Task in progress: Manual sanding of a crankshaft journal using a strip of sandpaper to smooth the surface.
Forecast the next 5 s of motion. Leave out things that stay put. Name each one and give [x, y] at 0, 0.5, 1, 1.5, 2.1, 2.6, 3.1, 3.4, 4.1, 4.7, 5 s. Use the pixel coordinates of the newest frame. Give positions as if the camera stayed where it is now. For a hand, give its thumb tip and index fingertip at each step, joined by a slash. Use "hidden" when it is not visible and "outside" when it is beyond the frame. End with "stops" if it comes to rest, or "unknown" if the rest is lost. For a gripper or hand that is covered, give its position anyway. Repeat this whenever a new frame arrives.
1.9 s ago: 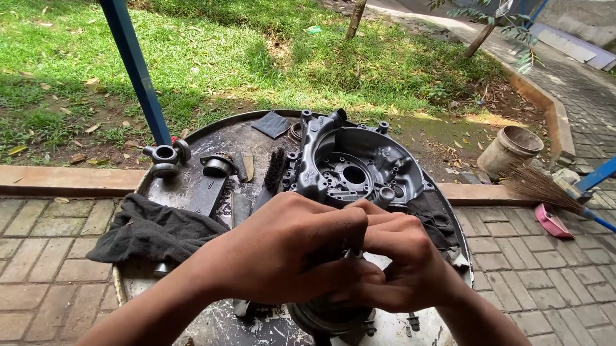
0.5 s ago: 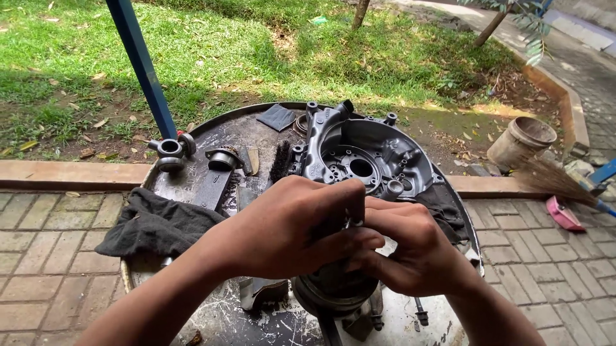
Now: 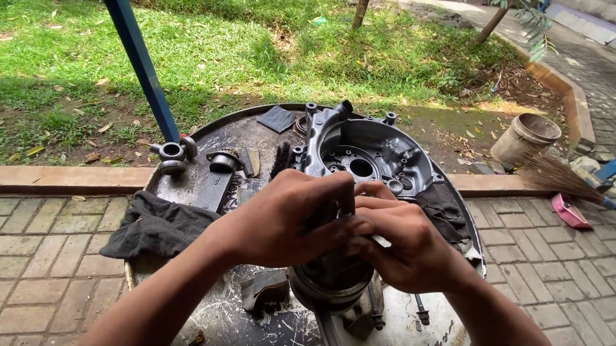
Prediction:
small dark strip of sandpaper: hidden hidden hidden hidden [356, 241] [361, 190] [368, 190] [349, 247] [339, 239] [366, 198] [366, 202]
left hand: [359, 225]/[329, 215] [365, 229]/[333, 219] [362, 230]/[335, 221] [370, 248]/[337, 236] [357, 222]/[328, 216] [364, 234]/[346, 220] [333, 219]/[336, 225] [339, 225]/[328, 232] [331, 217]/[322, 219] [337, 240]/[345, 233] [333, 234]/[326, 231]
right hand: [354, 241]/[358, 245] [350, 235]/[354, 240] [329, 259]/[334, 232] [360, 254]/[353, 254] [339, 247]/[337, 240] [367, 195]/[359, 192] [378, 196]/[363, 189] [348, 256]/[354, 236] [340, 241]/[345, 225] [376, 196]/[381, 188] [375, 199]/[379, 191]

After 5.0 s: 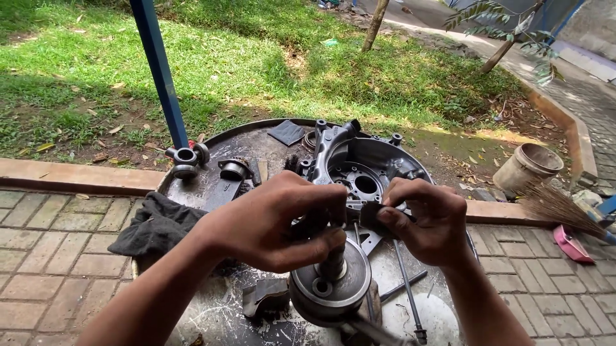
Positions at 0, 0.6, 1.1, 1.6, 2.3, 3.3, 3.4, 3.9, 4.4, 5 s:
steel crankshaft with connecting rod: [329, 282] [342, 280] [350, 301] [351, 305] [360, 299] [352, 290] [352, 293] [351, 306] [351, 308] [357, 324]
small dark strip of sandpaper: [373, 215] [347, 263] hidden hidden hidden hidden hidden hidden hidden hidden
left hand: [344, 240]/[338, 238] [361, 239]/[347, 228] [369, 278]/[350, 262] [372, 281]/[360, 264] [378, 272]/[373, 247] [370, 263]/[378, 256] [370, 269]/[383, 258] [371, 281]/[388, 271] [371, 281]/[387, 273] [378, 312]/[397, 301]
right hand: [383, 213]/[386, 206] [351, 272]/[344, 227] [366, 297]/[362, 283] [355, 304]/[351, 270] [394, 277]/[360, 253] [372, 270]/[363, 270] [380, 270]/[368, 270] [365, 288]/[361, 277] [366, 282]/[375, 288] [391, 311]/[388, 304]

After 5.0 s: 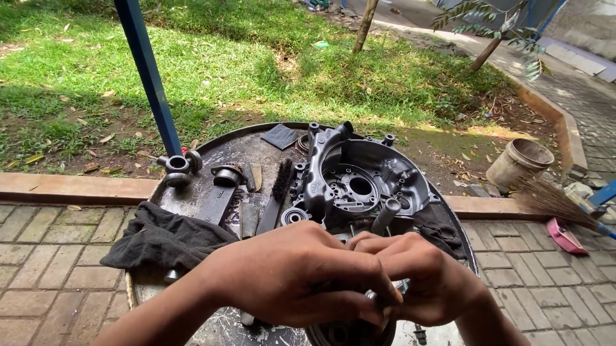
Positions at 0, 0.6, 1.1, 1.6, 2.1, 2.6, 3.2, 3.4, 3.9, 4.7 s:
steel crankshaft with connecting rod: [351, 330] [352, 337] [354, 320] [351, 313] [349, 314] [346, 303] [346, 296] [347, 306] [352, 311] [342, 306]
small dark strip of sandpaper: hidden hidden hidden hidden hidden [371, 279] [366, 264] [376, 270] [374, 272] [369, 276]
left hand: [371, 317]/[390, 304] [373, 313]/[392, 304] [375, 288]/[379, 280] [371, 274]/[376, 264] [372, 275]/[377, 265] [370, 264]/[369, 255] [364, 251]/[361, 243] [368, 269]/[365, 258] [373, 278]/[377, 268] [362, 264]/[378, 248]
right hand: [384, 315]/[382, 307] [368, 312]/[378, 303] [372, 328]/[375, 284] [379, 293]/[358, 272] [355, 300]/[349, 272] [360, 285]/[358, 271] [360, 273]/[353, 258] [360, 287]/[352, 271] [366, 293]/[357, 279] [352, 283]/[341, 261]

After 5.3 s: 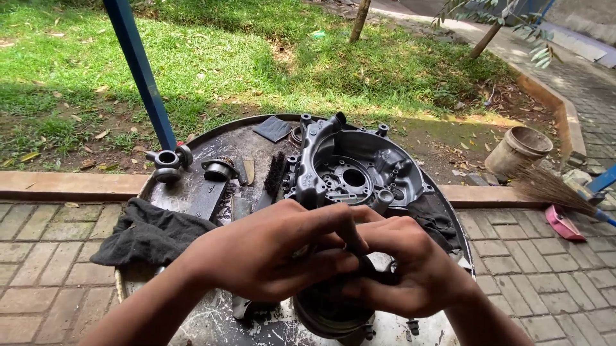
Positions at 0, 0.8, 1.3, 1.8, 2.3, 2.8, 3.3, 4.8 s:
steel crankshaft with connecting rod: [333, 303] [335, 304] [340, 300] [350, 295] [336, 261] [341, 266] [340, 264] [328, 263]
small dark strip of sandpaper: [371, 275] [373, 206] [375, 181] [377, 177] [381, 188] [370, 189] [355, 204] [344, 214]
left hand: [345, 266]/[378, 219] [345, 276]/[340, 269] [352, 295]/[371, 264] [369, 291]/[365, 250] [353, 244]/[339, 226] [353, 237]/[367, 222] [353, 236]/[343, 235] [340, 234]/[336, 214]
right hand: [343, 286]/[330, 262] [372, 214]/[355, 205] [380, 178]/[365, 175] [378, 175]/[365, 170] [362, 204]/[357, 173] [362, 197]/[347, 170] [347, 218]/[341, 189] [346, 221]/[344, 219]

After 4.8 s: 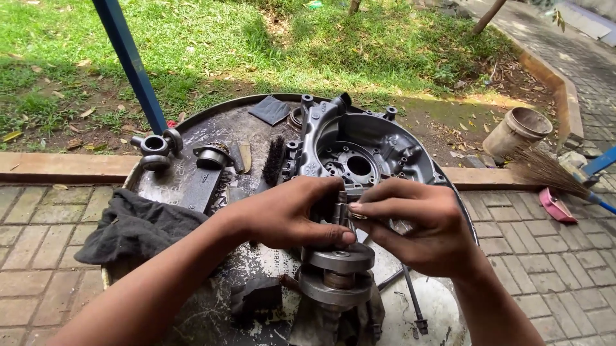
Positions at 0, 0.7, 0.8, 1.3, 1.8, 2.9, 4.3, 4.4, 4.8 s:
small dark strip of sandpaper: [357, 214] [356, 216] [356, 216] [349, 216] [349, 214] [345, 214] [345, 207] [343, 215] [341, 213]
left hand: [352, 236]/[346, 211] [352, 237]/[340, 223] [351, 236]/[337, 224] [345, 227]/[338, 223] [342, 226]/[338, 219] [345, 227]/[345, 217] stops
right hand: [359, 222]/[357, 220] [361, 216]/[361, 221] [361, 219]/[364, 223] [353, 219]/[351, 223] [355, 215]/[352, 223] [350, 210]/[342, 211] [349, 203]/[340, 205] [348, 213]/[338, 215] [348, 209]/[338, 211]

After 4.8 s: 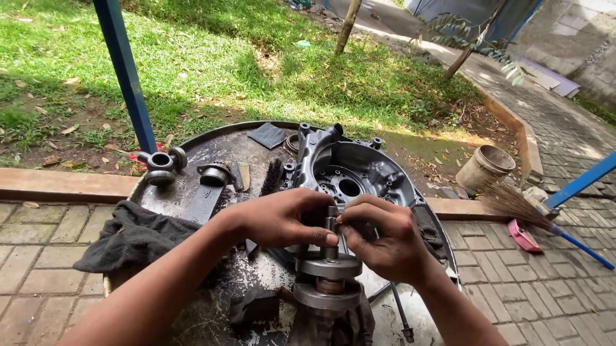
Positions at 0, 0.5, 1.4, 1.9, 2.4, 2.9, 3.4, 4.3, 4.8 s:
left hand: [340, 237]/[340, 229] [340, 236]/[341, 230] [344, 241]/[330, 240] [338, 245]/[325, 236] [341, 239]/[325, 235] [343, 238]/[330, 235] [342, 237]/[329, 234] [339, 246]/[328, 235] [339, 245]/[334, 235]
right hand: [345, 221]/[337, 223] [345, 225]/[338, 226] [347, 226]/[336, 227] [344, 234]/[343, 229] [343, 225]/[334, 229] [349, 224]/[340, 225] [346, 228]/[338, 229] [341, 225]/[343, 214] [342, 233]/[340, 223]

